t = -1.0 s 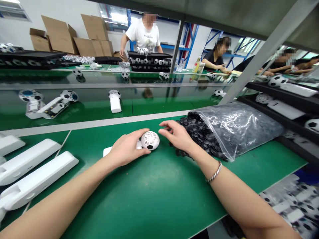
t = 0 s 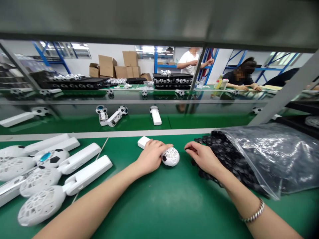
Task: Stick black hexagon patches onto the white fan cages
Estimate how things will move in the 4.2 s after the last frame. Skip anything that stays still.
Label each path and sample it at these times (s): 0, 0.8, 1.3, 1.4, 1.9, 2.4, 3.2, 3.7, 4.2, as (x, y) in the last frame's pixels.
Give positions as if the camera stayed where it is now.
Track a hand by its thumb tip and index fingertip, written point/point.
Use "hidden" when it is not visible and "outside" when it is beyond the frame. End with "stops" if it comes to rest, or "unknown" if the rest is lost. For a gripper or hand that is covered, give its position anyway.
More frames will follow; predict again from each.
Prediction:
white soccer-ball handheld fan: (162, 152) (164, 153) (167, 153) (166, 153) (168, 150) (171, 151) (171, 152) (165, 151) (162, 149)
left hand: (157, 155)/(172, 146) (175, 167)/(172, 149) (174, 168)/(173, 150) (174, 167)/(171, 148) (175, 166)/(171, 148) (173, 169)/(176, 152) (172, 166)/(176, 153) (175, 169)/(176, 154) (161, 162)/(168, 146)
right hand: (187, 149)/(183, 149) (174, 163)/(176, 156) (172, 163)/(174, 152) (178, 151)/(178, 147) (190, 147)/(185, 147) (175, 163)/(173, 165) (172, 163)/(176, 161) (188, 146)/(185, 148) (184, 149)/(179, 148)

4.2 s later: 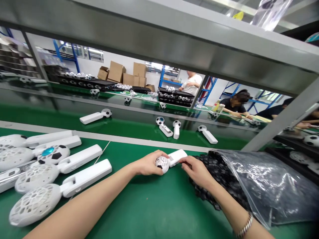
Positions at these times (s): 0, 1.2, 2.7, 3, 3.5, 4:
white soccer-ball handheld fan: (168, 161) (171, 161) (161, 129) stops
white soccer-ball handheld fan: (65, 189) (65, 189) hidden (162, 165) (167, 171) (165, 166)
black hexagon patch: hidden hidden hidden (187, 164) (181, 167) (175, 172)
right hand: (184, 165)/(178, 163) (171, 169)/(170, 168) (194, 165)/(191, 166) (188, 167)/(185, 166) (183, 169)/(182, 169) (176, 172)/(179, 170)

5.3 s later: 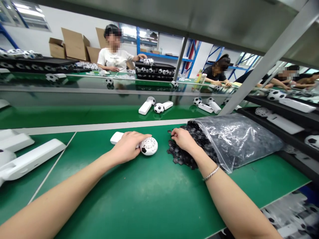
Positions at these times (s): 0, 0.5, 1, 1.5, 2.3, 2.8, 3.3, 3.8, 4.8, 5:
white soccer-ball handheld fan: (141, 143) (140, 143) (138, 142) (139, 141) (143, 142) (143, 140) (144, 142) (146, 140) stops
left hand: (138, 146)/(152, 136) (136, 145)/(152, 137) (154, 157)/(152, 136) (152, 152)/(153, 138) (147, 157)/(154, 139) (153, 157)/(154, 140) (154, 154)/(155, 141) (146, 155)/(151, 139) (149, 150)/(150, 138) (148, 150)/(150, 139)
right hand: (173, 137)/(171, 136) (160, 141)/(157, 140) (155, 150)/(150, 153) (152, 147)/(151, 139) (167, 137)/(167, 138) (155, 149)/(154, 150) (159, 142)/(162, 140) (167, 143)/(165, 142) (149, 147)/(149, 147) (147, 147)/(151, 145)

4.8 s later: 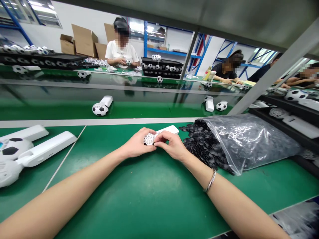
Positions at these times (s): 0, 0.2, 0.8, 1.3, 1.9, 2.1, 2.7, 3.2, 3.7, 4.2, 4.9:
white soccer-ball handheld fan: (157, 137) (157, 137) (141, 110) stops
white soccer-ball handheld fan: (29, 157) (29, 157) (29, 157) (83, 159) (144, 144) (144, 146) (144, 150) (146, 149) (149, 151) (145, 143) (146, 141)
black hexagon patch: hidden hidden hidden (176, 142) (168, 140) (165, 141) (154, 148) (156, 148) (156, 151) (145, 151) (144, 148)
right hand: (156, 143)/(156, 143) (154, 144)/(158, 142) (180, 141)/(181, 138) (178, 143)/(176, 143) (170, 145)/(169, 144) (166, 142)/(165, 142) (157, 148)/(152, 145) (158, 147)/(155, 136) (166, 136)/(164, 134) (168, 137)/(164, 136) (156, 149)/(154, 144)

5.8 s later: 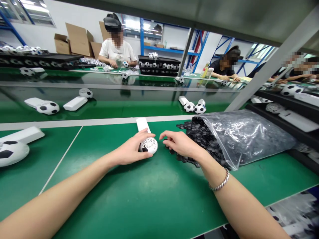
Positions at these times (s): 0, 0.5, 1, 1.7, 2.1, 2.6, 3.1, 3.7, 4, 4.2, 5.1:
white soccer-ball handheld fan: (147, 139) (147, 139) (147, 138) (144, 137) (148, 139) (150, 139) (140, 113) (145, 107) stops
white soccer-ball handheld fan: (13, 148) (13, 148) (13, 148) (13, 148) (13, 148) (13, 148) (13, 148) (7, 151) (91, 149) (119, 153) (138, 138)
black hexagon patch: hidden hidden hidden hidden hidden hidden hidden hidden hidden (161, 147) (165, 134)
left hand: (152, 155)/(155, 136) (152, 156)/(156, 137) (154, 152)/(155, 138) (150, 155)/(153, 138) (148, 151)/(151, 135) (150, 150)/(152, 136) (149, 125)/(143, 107) (16, 162)/(9, 143) (97, 158)/(96, 136) (116, 166)/(123, 145) (142, 140)/(141, 133)
right hand: (165, 142)/(162, 143) (159, 146)/(155, 145) (153, 149)/(154, 139) (167, 150)/(165, 148) (159, 145)/(157, 146) (151, 147)/(152, 147) (161, 136)/(163, 131) (181, 135)/(178, 137) (165, 144)/(162, 145) (164, 148)/(162, 150) (168, 135)/(166, 136)

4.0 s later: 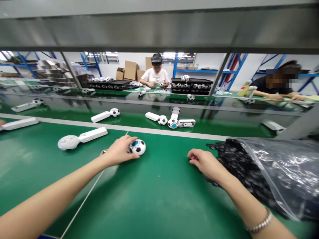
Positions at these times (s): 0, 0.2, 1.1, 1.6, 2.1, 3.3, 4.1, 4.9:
white soccer-ball handheld fan: (132, 149) (150, 158) (167, 148) (174, 154) (174, 153) (172, 149) stops
black hexagon patch: hidden (188, 161) (193, 149) (187, 156) (183, 158) (173, 154) (173, 153) hidden
left hand: (136, 157)/(137, 139) (149, 167)/(155, 152) (172, 150)/(170, 144) (183, 167)/(182, 141) (184, 160)/(184, 146) (170, 151)/(183, 146) (184, 161)/(184, 146) (183, 165)/(185, 148)
right hand: (193, 159)/(189, 159) (191, 164)/(189, 164) (196, 151)/(194, 151) (189, 156)/(188, 156) (184, 158)/(184, 147) (190, 155)/(189, 155) (183, 159)/(187, 157) (210, 151)/(207, 151)

